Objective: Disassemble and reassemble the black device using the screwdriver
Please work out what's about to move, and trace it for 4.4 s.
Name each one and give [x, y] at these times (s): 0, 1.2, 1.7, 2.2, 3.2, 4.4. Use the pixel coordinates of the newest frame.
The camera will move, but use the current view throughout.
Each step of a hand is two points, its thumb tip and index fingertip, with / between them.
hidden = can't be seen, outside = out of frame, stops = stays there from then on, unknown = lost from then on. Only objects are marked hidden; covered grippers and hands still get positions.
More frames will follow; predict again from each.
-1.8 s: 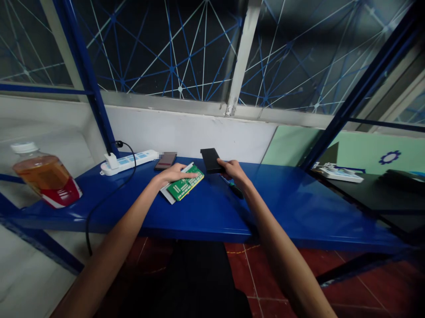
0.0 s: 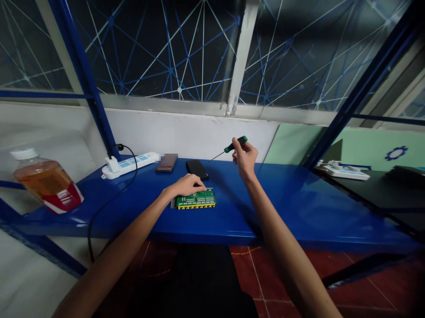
green and black screwdriver: [231, 148] [216, 166] [212, 166] stops
left hand: [207, 189]/[206, 192] [211, 187]/[212, 186] stops
right hand: [235, 140]/[235, 149] [211, 158]/[216, 165] [209, 161]/[210, 164] [204, 164]/[206, 169] [202, 164]/[205, 172] [202, 165]/[207, 174]

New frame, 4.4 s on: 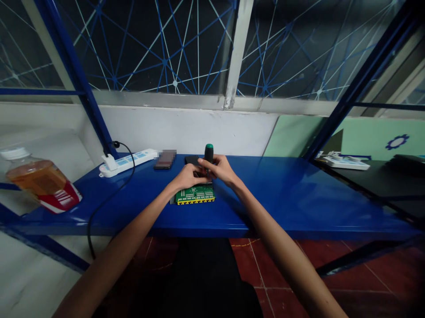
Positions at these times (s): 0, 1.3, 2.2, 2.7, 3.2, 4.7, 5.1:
green and black screwdriver: [209, 160] [211, 157] [215, 155] [218, 154] [212, 156] [201, 164] [202, 167]
left hand: [210, 179]/[210, 179] [209, 179]/[210, 179] [208, 181]/[209, 180] [198, 176]/[199, 177] [192, 180]/[194, 178] [194, 185]/[195, 184] [196, 188]/[198, 186]
right hand: [199, 159]/[205, 168] [204, 154]/[206, 162] [209, 150]/[209, 159] [213, 146]/[211, 155] [208, 149]/[207, 160] [194, 163]/[205, 172] [191, 173]/[196, 175]

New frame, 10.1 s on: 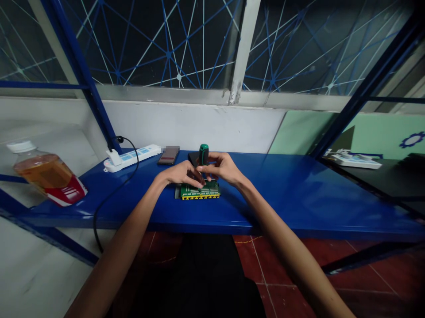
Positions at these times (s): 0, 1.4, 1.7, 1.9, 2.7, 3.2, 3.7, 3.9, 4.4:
green and black screwdriver: [203, 160] [204, 160] [202, 160] [206, 160] [209, 160] [210, 156] [222, 148] [220, 150] [215, 151]
left hand: [202, 188]/[204, 186] [202, 189]/[203, 186] [202, 189]/[203, 187] [202, 189]/[204, 186] [202, 189]/[204, 187] [201, 187]/[203, 183] [200, 171]/[201, 171] [197, 172]/[200, 170] [188, 183]/[189, 181]
right hand: [199, 169]/[198, 167] [198, 167]/[197, 168] [198, 168]/[198, 169] [198, 168]/[196, 167] [197, 168]/[197, 163] [201, 162]/[201, 156] [214, 146]/[217, 146] [211, 149]/[215, 149] [209, 148]/[212, 156]

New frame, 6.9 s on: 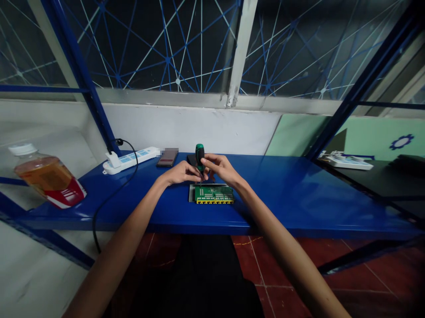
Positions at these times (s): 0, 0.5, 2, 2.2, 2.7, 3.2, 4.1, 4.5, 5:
green and black screwdriver: [200, 159] [202, 159] [202, 159] [204, 160] [205, 159] [205, 160] [208, 160] [208, 161] [212, 158]

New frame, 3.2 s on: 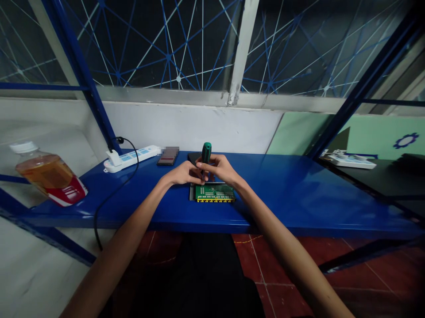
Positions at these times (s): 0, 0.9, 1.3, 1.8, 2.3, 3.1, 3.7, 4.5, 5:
green and black screwdriver: [205, 158] [208, 158] [209, 159] [213, 156] [212, 157] [206, 157] [207, 155] [212, 152] [214, 150]
right hand: [198, 165]/[196, 165] [199, 162]/[198, 165] [200, 160]/[200, 163] [204, 156]/[205, 161] [202, 157]/[205, 163] [200, 160]/[201, 164] [203, 157]/[204, 165] [208, 153]/[208, 159] [211, 151]/[210, 157]

